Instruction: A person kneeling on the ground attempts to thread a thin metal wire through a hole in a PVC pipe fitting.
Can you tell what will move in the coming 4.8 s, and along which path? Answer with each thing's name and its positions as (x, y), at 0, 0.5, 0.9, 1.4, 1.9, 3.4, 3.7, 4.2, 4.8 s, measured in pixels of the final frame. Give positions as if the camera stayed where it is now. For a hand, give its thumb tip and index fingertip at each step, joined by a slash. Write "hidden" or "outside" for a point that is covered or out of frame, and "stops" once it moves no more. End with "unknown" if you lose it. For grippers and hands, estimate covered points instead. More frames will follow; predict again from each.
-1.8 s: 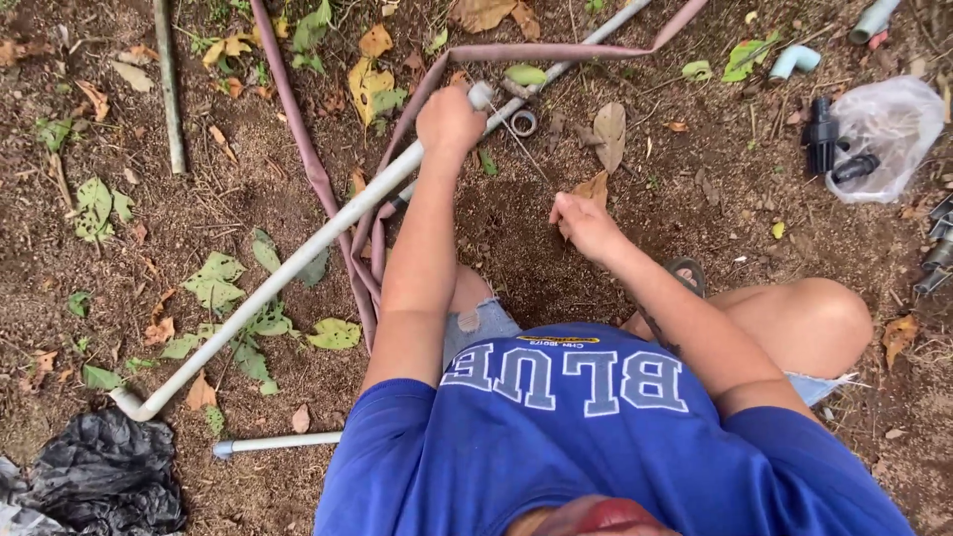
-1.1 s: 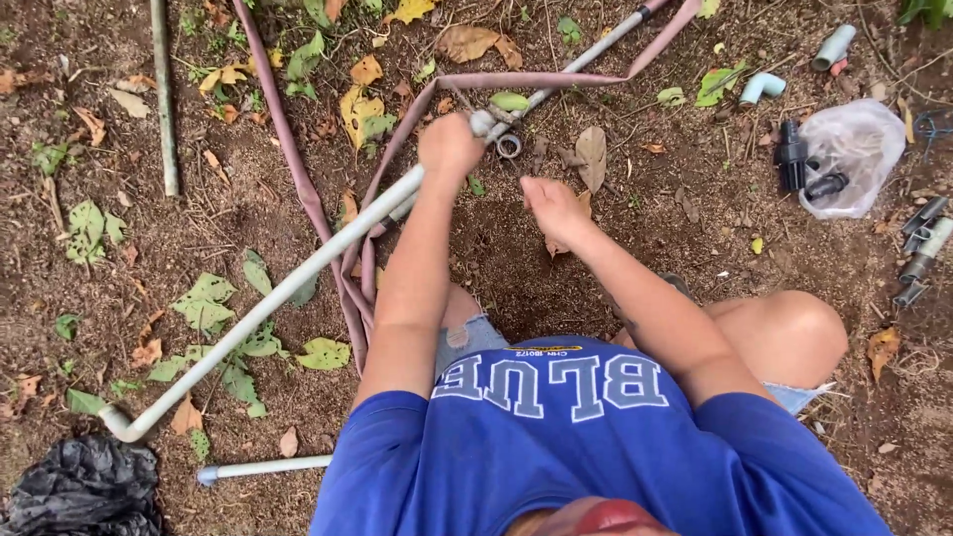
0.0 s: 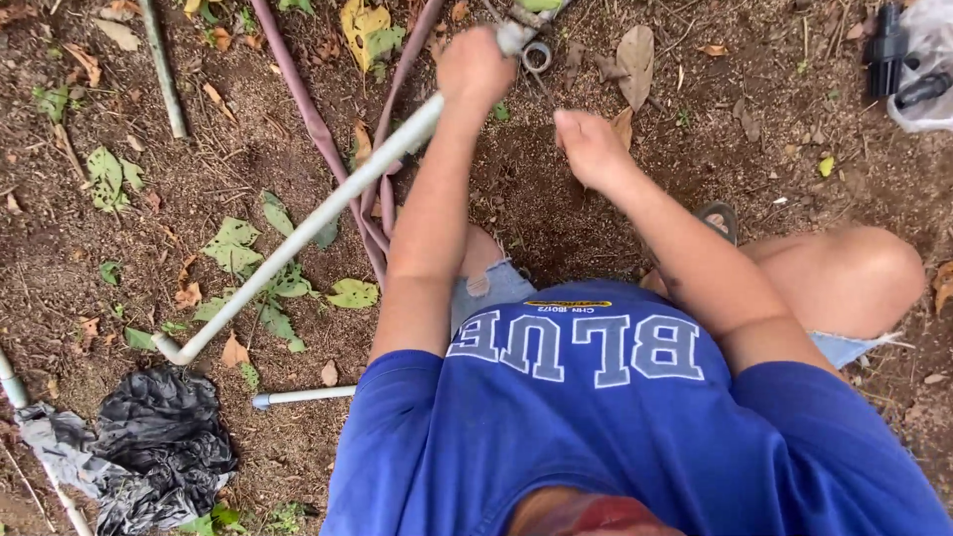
thin metal saw blade: (524, 61) (527, 51) (533, 55) (532, 39) (536, 74) (536, 74) (529, 52) (529, 62) (544, 81)
right hand: (556, 112)/(556, 151) (556, 98)/(556, 136) (560, 100)/(560, 142) (556, 84)/(556, 125) (568, 126)/(567, 165) (572, 120)/(572, 162) (559, 92)/(556, 132) (562, 114)/(561, 155) (577, 133)/(577, 168)

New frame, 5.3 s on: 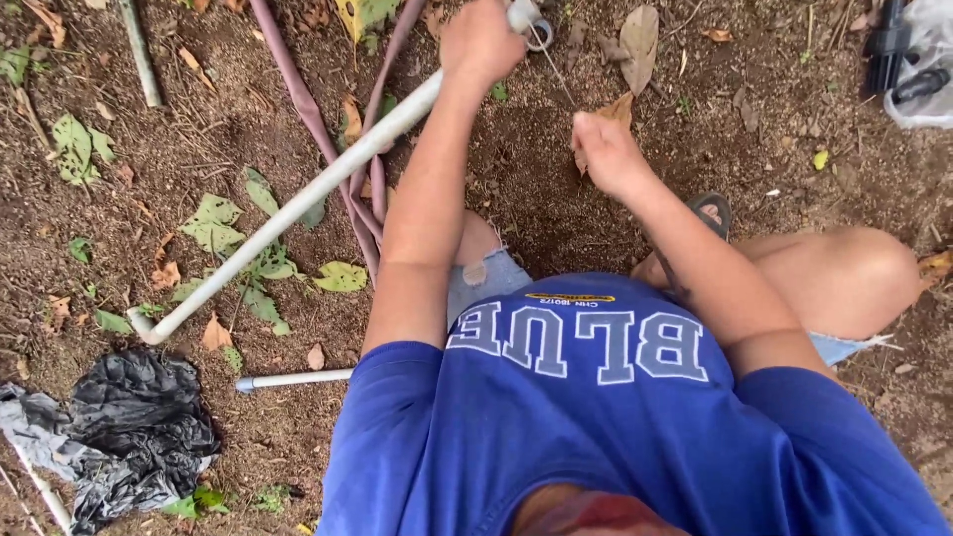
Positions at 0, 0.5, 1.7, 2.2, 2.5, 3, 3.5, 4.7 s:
long gray PVC pipe with elbow: (338, 171) (317, 194) (313, 197) (305, 196) (307, 188) (299, 186) (306, 195) (313, 204)
thin metal saw blade: (548, 57) (536, 47) (526, 34) (529, 46) (528, 29) (510, 18) outside (536, 10)
left hand: (512, 43)/(516, 31) (513, 44)/(513, 41) (516, 53)/(508, 41) (510, 47)/(502, 25) (508, 39)/(494, 17) (495, 30)/(475, 19) (504, 47)/(496, 33) (526, 57)/(516, 42)
right hand: (579, 114)/(576, 153) (576, 111)/(579, 153) (575, 114)/(567, 152) (577, 119)/(565, 154) (573, 99)/(564, 136) (552, 84)/(549, 95) (562, 66)/(549, 109) (566, 62)/(556, 109)

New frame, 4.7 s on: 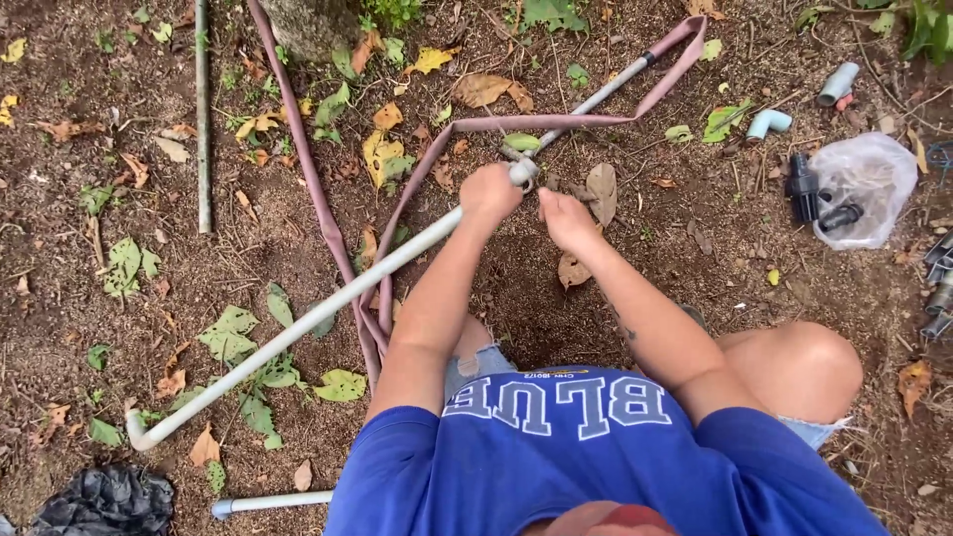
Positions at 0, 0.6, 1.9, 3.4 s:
thin metal saw blade: (517, 159) (515, 167) (490, 138) (504, 137)
left hand: (512, 191)/(504, 182) (504, 185)/(497, 174) (494, 181)/(486, 170) (508, 192)/(505, 180)
right hand: (541, 193)/(536, 227) (543, 205)/(539, 237) (536, 197)/(534, 232) (529, 180)/(526, 206)

